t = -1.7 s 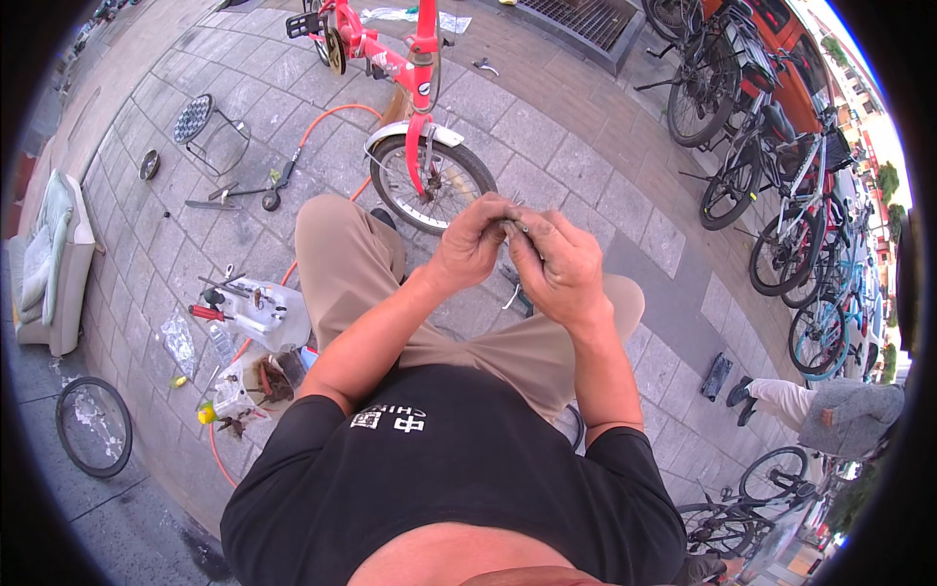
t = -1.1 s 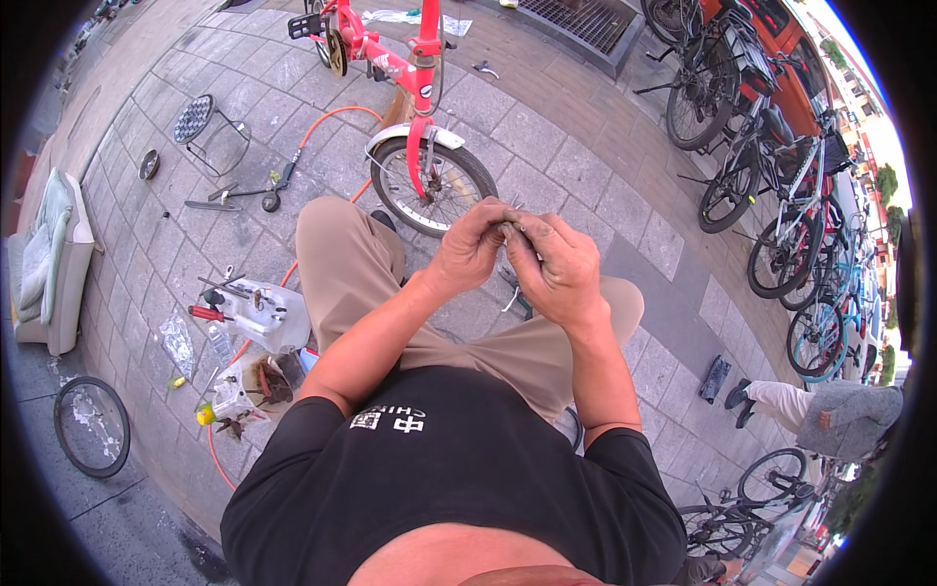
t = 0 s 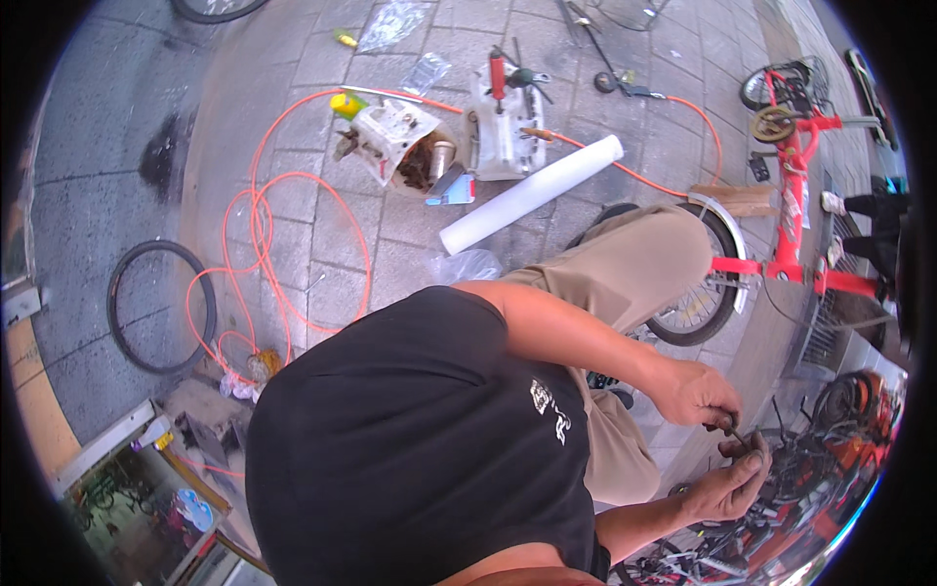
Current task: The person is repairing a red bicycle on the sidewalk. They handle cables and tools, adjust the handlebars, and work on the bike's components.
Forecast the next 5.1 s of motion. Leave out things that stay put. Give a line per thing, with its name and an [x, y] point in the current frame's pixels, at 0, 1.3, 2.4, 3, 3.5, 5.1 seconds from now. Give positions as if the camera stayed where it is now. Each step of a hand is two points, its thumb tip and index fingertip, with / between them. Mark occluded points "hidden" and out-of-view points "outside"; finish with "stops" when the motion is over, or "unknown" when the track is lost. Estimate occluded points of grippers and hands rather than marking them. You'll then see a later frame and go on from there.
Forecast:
red folding bicycle: [788, 242] [801, 239] [796, 219] [800, 222] [799, 220] [806, 232]
thin gray brake cable: [739, 438] [887, 350] hidden hidden hidden hidden

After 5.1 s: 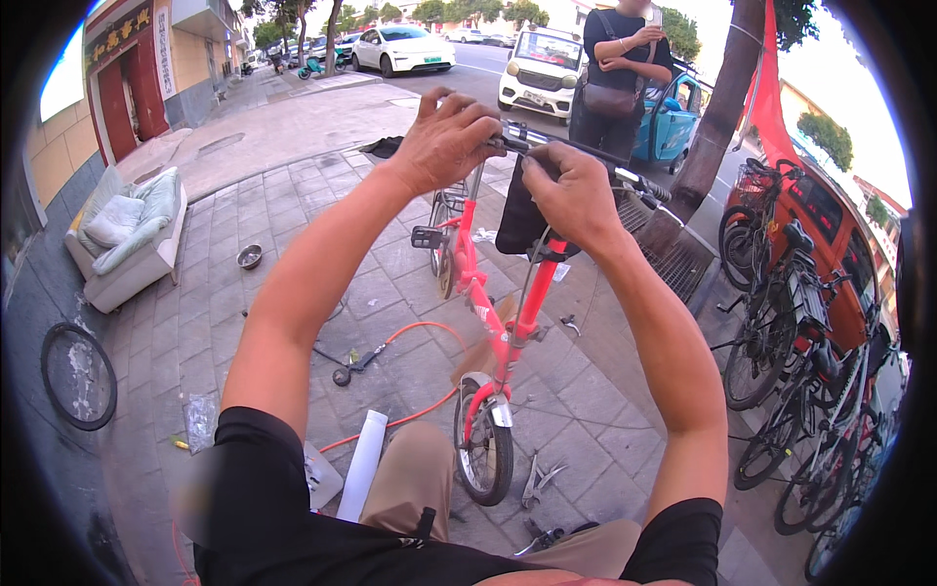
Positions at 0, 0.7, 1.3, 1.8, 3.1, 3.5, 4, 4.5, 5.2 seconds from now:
thin gray brake cable: [521, 151] [515, 147] [517, 147] [514, 148] [600, 193] [619, 373] [723, 442] hidden hidden
left hand: [495, 150]/[494, 131] [501, 155]/[494, 137] [502, 154]/[501, 136] [501, 153]/[499, 134] [563, 214]/[562, 195] [410, 169]/[426, 166] [354, 227]/[369, 233] [543, 434]/[547, 411] [512, 380]/[518, 370]
right hand: [529, 165]/[531, 163] [521, 158]/[529, 158] [526, 151]/[529, 152] [522, 147]/[523, 154] [589, 208]/[586, 207] [682, 392]/[678, 385] [770, 481]/[776, 466] [677, 514]/[680, 508] [677, 561]/[680, 556]

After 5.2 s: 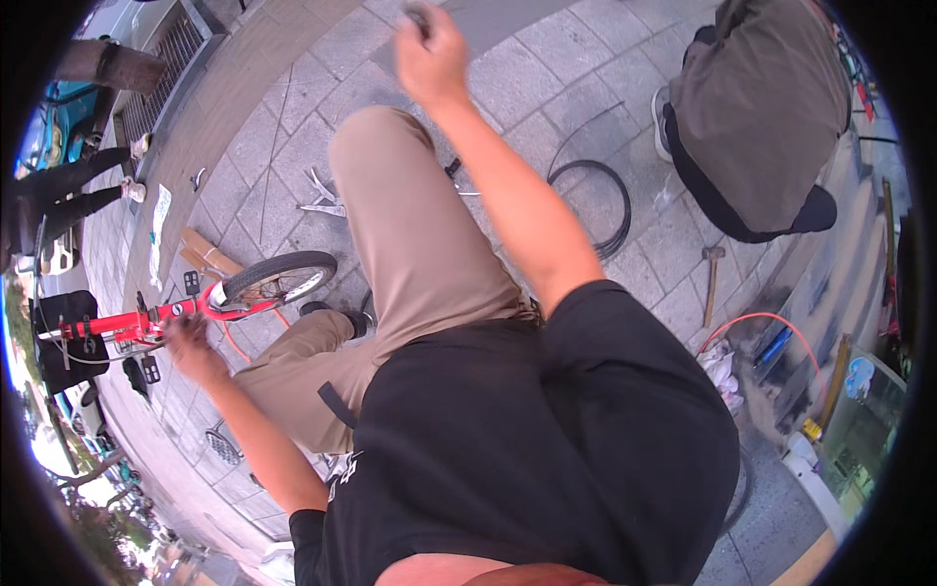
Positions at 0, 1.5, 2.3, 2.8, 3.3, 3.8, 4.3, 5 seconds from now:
coil of black cable housing: [589, 209] [513, 33] [279, 245] [326, 208] [303, 199] [333, 239] [353, 240] [344, 201]
left hand: [178, 325]/[176, 311] [253, 37]/[351, 24] [259, 150]/[296, 123] [285, 163]/[307, 131] [313, 203]/[303, 149] [292, 204]/[320, 167] [323, 224]/[336, 183] [381, 233]/[377, 183]
right hand: [399, 35]/[406, 25] [563, 115]/[559, 114] [280, 362]/[261, 323] [458, 218]/[440, 193] [424, 237]/[396, 189] [420, 261]/[398, 224] [420, 269]/[406, 233] [399, 257]/[388, 215]

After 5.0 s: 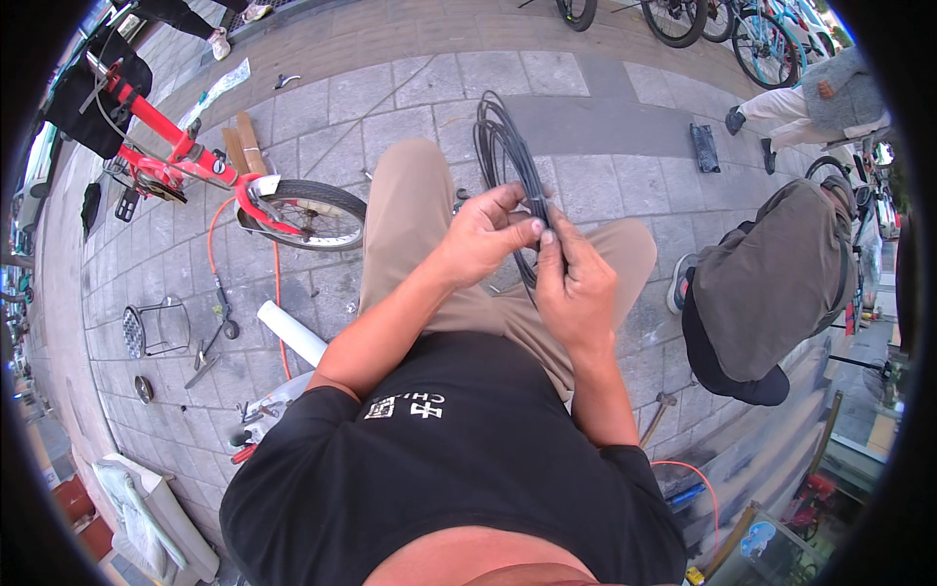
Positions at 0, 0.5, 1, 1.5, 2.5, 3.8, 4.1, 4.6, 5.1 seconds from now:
coil of black cable housing: [512, 183] [500, 159] [491, 156] [491, 134] [599, 221] [776, 545] [790, 547] [819, 508] [856, 450]
left hand: [534, 219]/[542, 189] [556, 207]/[557, 183] [545, 170]/[537, 169] [476, 81]/[497, 95] [533, 132]/[545, 162] [791, 527]/[783, 534] [807, 529]/[797, 538] [834, 494]/[823, 498] [867, 446]/[859, 448]
right hand: [546, 239]/[553, 210] [529, 220]/[575, 180] [533, 215]/[567, 182] [511, 178]/[515, 192] [593, 252]/[603, 261] [762, 566]/[751, 573] [777, 565]/[768, 572] [809, 523]/[805, 527] [842, 463]/[837, 467]

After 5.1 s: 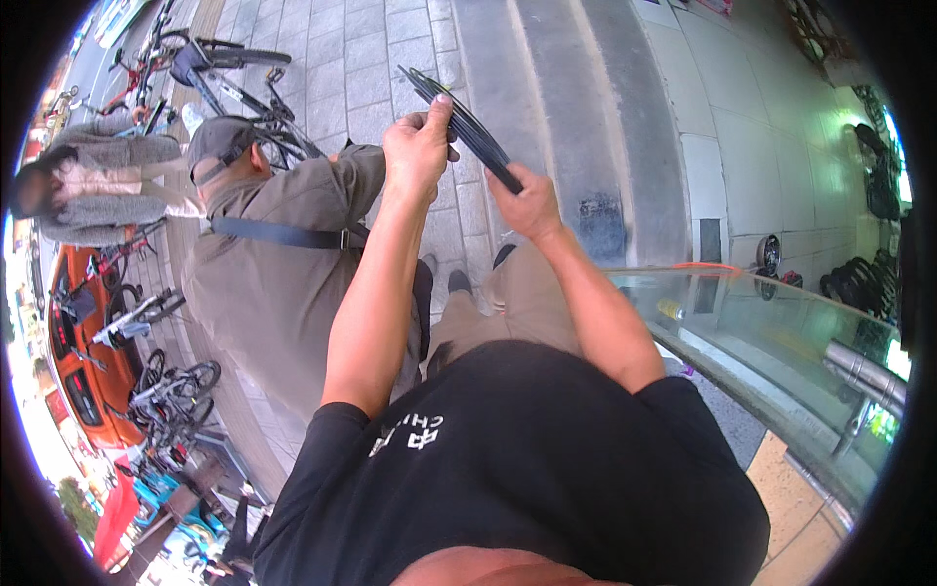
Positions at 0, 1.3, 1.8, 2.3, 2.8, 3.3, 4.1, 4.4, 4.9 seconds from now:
coil of black cable housing: [466, 132] [721, 117] [771, 178] [808, 199] [818, 222] [863, 237] [869, 247] [886, 252] [900, 250]
left hand: [448, 100]/[453, 135] outside/[724, 1] [767, 0]/[762, 1] [753, 23]/[746, 19] [870, 114]/[866, 111] [839, 117]/[834, 112] [870, 169]/[868, 165] [872, 177]/[870, 174] [893, 200]/[891, 197]
right hand: [493, 176]/[503, 184] [735, 103]/[726, 122] [800, 174]/[791, 179] [828, 197]/[823, 203] [830, 221]/[829, 223] [873, 238]/[871, 238] [876, 246]/[874, 247] [892, 252]/[891, 254] unknown

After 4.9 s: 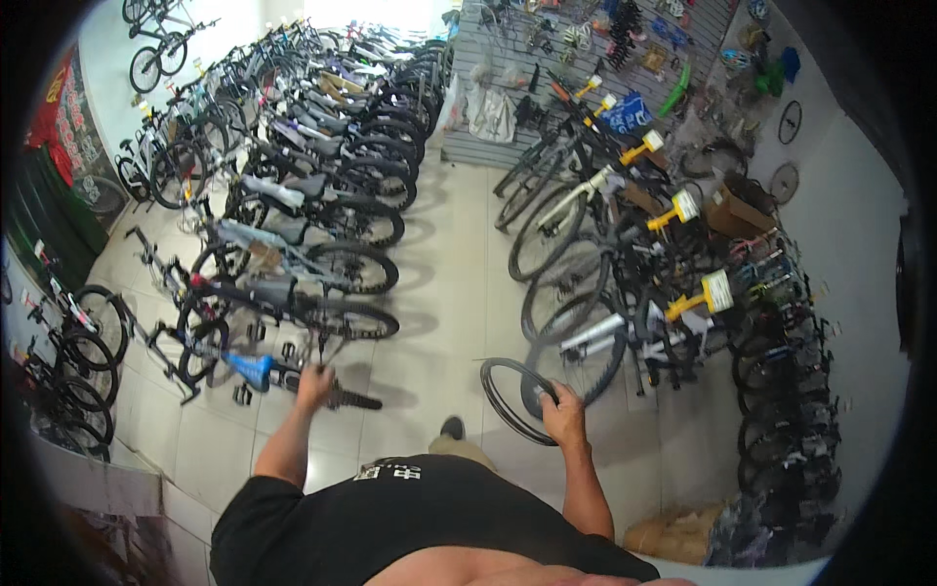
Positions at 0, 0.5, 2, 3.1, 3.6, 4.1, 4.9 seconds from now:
coil of black cable housing: [521, 400] [497, 174] [541, 101] [551, 97] stops
bundle of long silver cables: hidden hidden [439, 63] [451, 48] [437, 70] [427, 77] [445, 36]
left hand: [329, 375]/[323, 374] [355, 372]/[351, 381] [443, 83]/[441, 88] [445, 47]/[446, 51] [431, 66]/[432, 70] [423, 75]/[425, 81] [439, 77]/[440, 81]
right hand: [542, 394]/[544, 380] [524, 135]/[521, 126] [537, 75]/[541, 74] [504, 72]/[505, 74] [487, 58]/[490, 56] [488, 61]/[487, 64] [484, 43]/[485, 46]

